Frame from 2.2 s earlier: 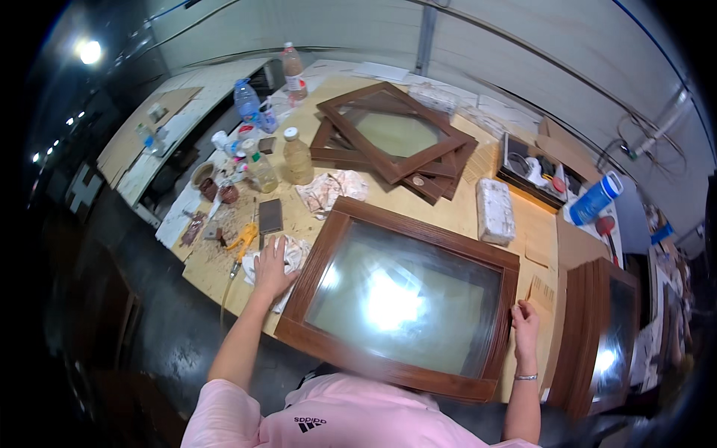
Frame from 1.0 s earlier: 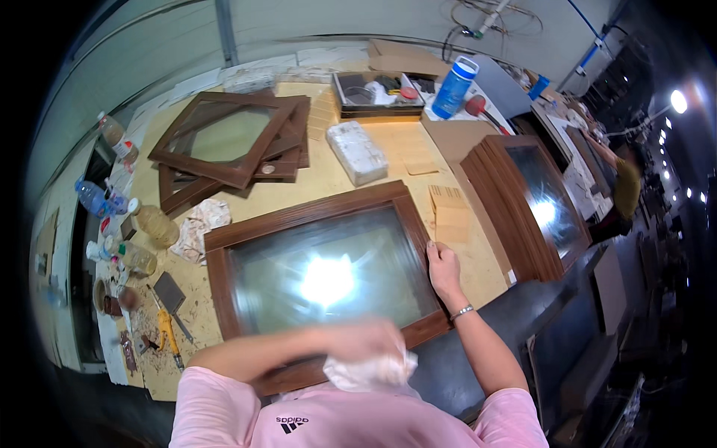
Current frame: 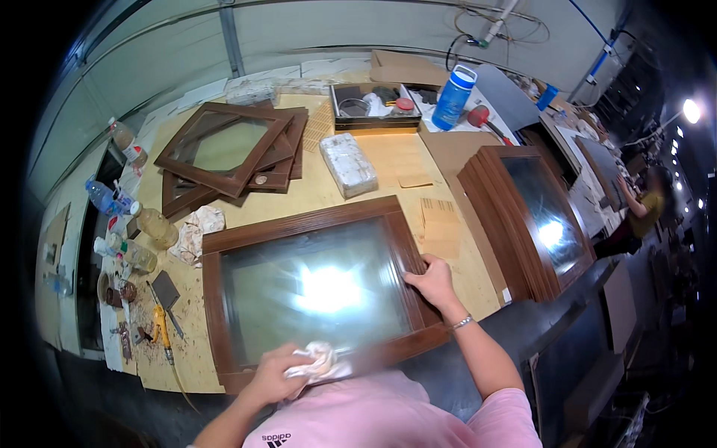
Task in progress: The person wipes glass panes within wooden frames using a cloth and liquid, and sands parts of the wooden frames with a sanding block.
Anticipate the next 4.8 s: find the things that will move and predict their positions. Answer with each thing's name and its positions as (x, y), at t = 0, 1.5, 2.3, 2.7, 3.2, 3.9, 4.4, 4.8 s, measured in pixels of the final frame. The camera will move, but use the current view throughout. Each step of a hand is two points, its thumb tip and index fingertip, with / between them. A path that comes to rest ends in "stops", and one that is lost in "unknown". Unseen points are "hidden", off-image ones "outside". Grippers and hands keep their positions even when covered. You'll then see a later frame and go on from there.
stained white cloth: (318, 363) (388, 230) (302, 295) stops
gray sanding block: hidden hidden hidden hidden hidden (116, 340) (120, 317) (262, 311)
left hand: (305, 377)/(311, 362) (370, 236)/(386, 225) (292, 322)/(284, 294) (235, 330)/(230, 318) (142, 341)/(134, 326) (130, 342)/(124, 334) (124, 319)/(117, 311) (277, 316)/(262, 285)
right hand: (403, 273)/(413, 263) (404, 292)/(407, 276) (409, 264)/(409, 260) (424, 258)/(423, 263) (396, 273)/(394, 277) (378, 289)/(376, 290) (360, 304)/(359, 303) (276, 326)/(266, 302)

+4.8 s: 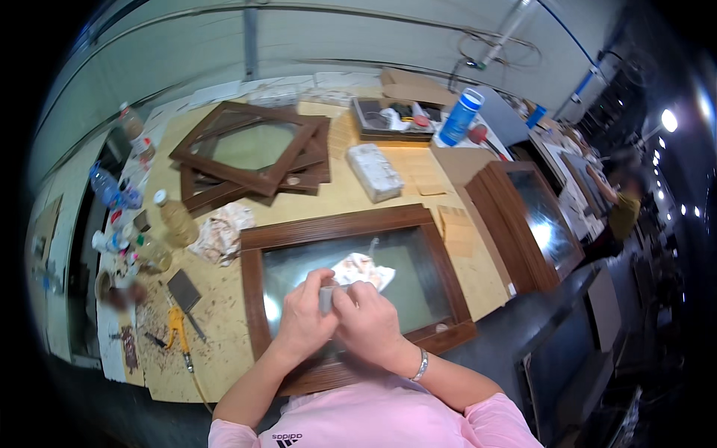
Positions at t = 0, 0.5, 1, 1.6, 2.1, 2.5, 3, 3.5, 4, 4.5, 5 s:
stained white cloth: (363, 272) (341, 284) (349, 282) (346, 284) (392, 238) (434, 261) (438, 234) (443, 250) (365, 256) (378, 260) (378, 274)
gray sanding block: (328, 299) (481, 228) (455, 192) (472, 207) (503, 284) (513, 301) (525, 299) (522, 331) (491, 346) (461, 365) (386, 376)
left hand: (342, 304)/(329, 274) (376, 297)/(376, 268) (370, 295)/(372, 274) (367, 295)/(366, 275) (384, 242)/(397, 220) (438, 276)/(453, 272) (434, 229)/(438, 217) (434, 251)/(445, 238) (360, 252)/(367, 238) (369, 254)/(376, 243) (362, 380)/(382, 362)
right hand: (340, 315)/(337, 288) (459, 237)/(461, 223) (426, 203)/(428, 192) (434, 225)/(434, 213) (485, 305)/(488, 289) (498, 315)/(499, 305) (515, 310)/(513, 303) (508, 341)/(511, 332) (465, 352)/(475, 346) (430, 366)/(438, 362) (362, 364)/(362, 351)

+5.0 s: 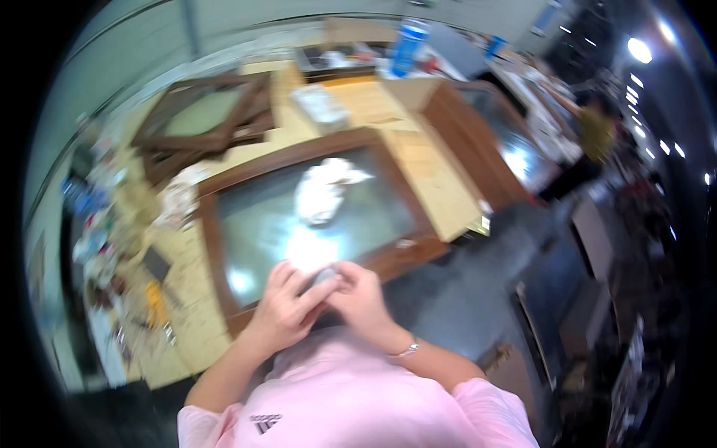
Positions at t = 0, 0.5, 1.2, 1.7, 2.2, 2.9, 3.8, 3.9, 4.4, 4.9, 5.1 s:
stained white cloth: (325, 189) (326, 196) (452, 243) (457, 242) (439, 258) (388, 263) (410, 237) (421, 237) hidden hidden hidden
gray sanding block: (325, 279) (137, 326) (147, 332) (147, 332) (147, 332) hidden hidden hidden hidden hidden hidden
left hand: (324, 307)/(337, 280) (153, 333)/(147, 317) (285, 292)/(286, 260) (279, 289)/(282, 259) (279, 287)/(281, 257) (377, 275)/(376, 243) (397, 264)/(414, 236) (405, 264)/(422, 239) (393, 268)/(410, 243) (344, 303)/(359, 276) (332, 306)/(348, 280)
right hand: (321, 288)/(321, 275) (334, 206)/(337, 168) (452, 254)/(454, 241) (459, 241)/(464, 234) (436, 260)/(447, 249) (390, 240)/(387, 223) (366, 196)/(375, 191) (362, 194)/(371, 188) (368, 192)/(378, 186) (375, 196)/(389, 190) (393, 197)/(404, 194)

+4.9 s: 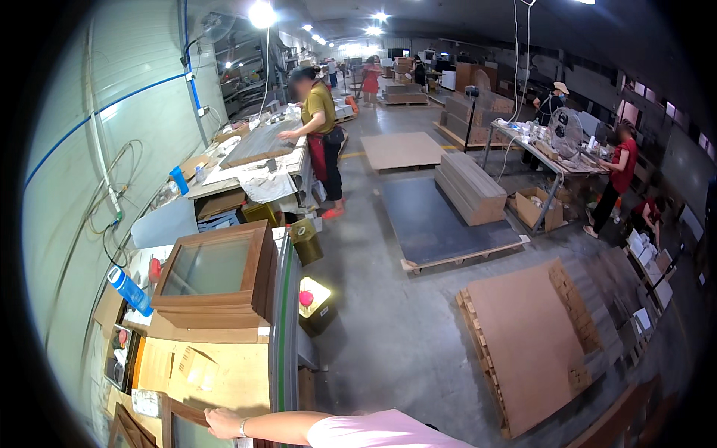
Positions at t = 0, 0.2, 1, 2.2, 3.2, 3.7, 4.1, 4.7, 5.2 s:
left hand: outside outside outside/(227, 441) (262, 437)/(250, 425) (265, 447)/(247, 434) outside outside outside/(240, 431) outside
right hand: (212, 429)/(213, 415) (216, 418)/(219, 405) (247, 439)/(239, 413) (246, 415)/(240, 395) (241, 419)/(235, 405) (246, 431)/(241, 418) (210, 424)/(211, 411) stops

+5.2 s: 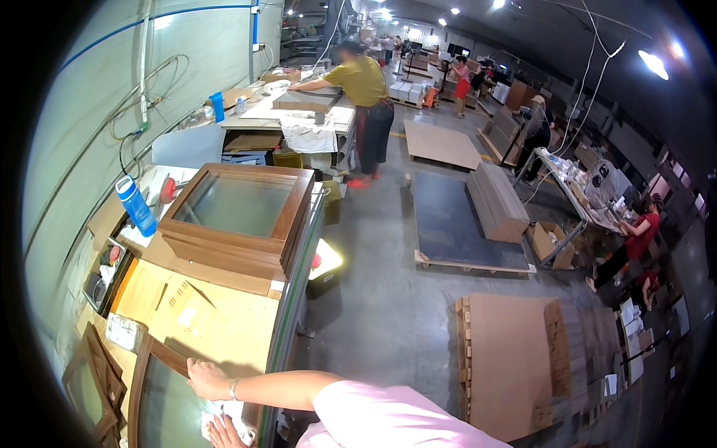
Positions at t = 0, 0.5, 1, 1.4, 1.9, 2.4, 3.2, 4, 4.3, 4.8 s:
stained white cloth: (224, 427) (220, 424) (217, 420) (218, 422) outside outside (211, 407) outside outside hidden
wooden frame with glass pane: (179, 403) (179, 403) (179, 403) (179, 403) (167, 432) (170, 441) (175, 433) (168, 437) (166, 436) (168, 423)
left hand: (243, 441)/(226, 416) outside (245, 427)/(215, 409) (245, 433)/(221, 414) unknown
right hand: (192, 380)/(196, 365) (192, 381)/(196, 369) (191, 382)/(195, 370) (199, 385)/(198, 372) (206, 382)/(210, 368) (208, 371)/(204, 353) (211, 364)/(211, 349) (214, 370)/(213, 354) (209, 371)/(213, 355) (192, 362)/(200, 350)

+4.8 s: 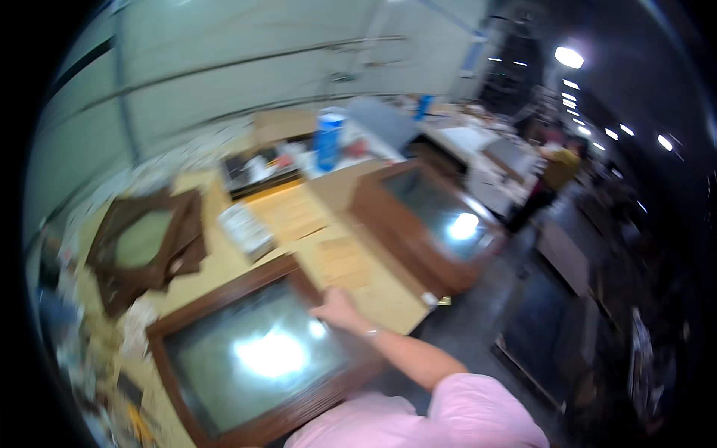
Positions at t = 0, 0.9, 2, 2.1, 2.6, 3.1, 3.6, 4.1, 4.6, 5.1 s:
stained white cloth: hidden hidden (365, 225) (363, 229) (242, 342) (262, 321) (306, 322) (275, 340) (275, 340) (289, 327)
wooden frame with glass pane: (258, 353) (313, 333) (443, 216) stops
yellow air blow gun: (140, 423) (140, 423) (140, 423) (140, 423) (140, 423) (140, 423) (140, 423) (140, 423) (138, 421) (283, 439)
left hand: outside (247, 422)/(261, 422) (383, 213)/(374, 221) (382, 216)/(372, 224) (241, 303)/(242, 308) (277, 335)/(273, 317) (315, 331)/(313, 316) (161, 379)/(156, 371) (149, 429)/(138, 426) outside/(263, 435)
right hand: (314, 310)/(326, 305) (378, 310)/(386, 307) (488, 250)/(493, 262) (499, 251)/(507, 264) (394, 320)/(400, 320) (328, 330)/(323, 314) (333, 321)/(335, 311) (339, 313)/(344, 312) (336, 314)/(340, 301) (290, 343)/(276, 330)

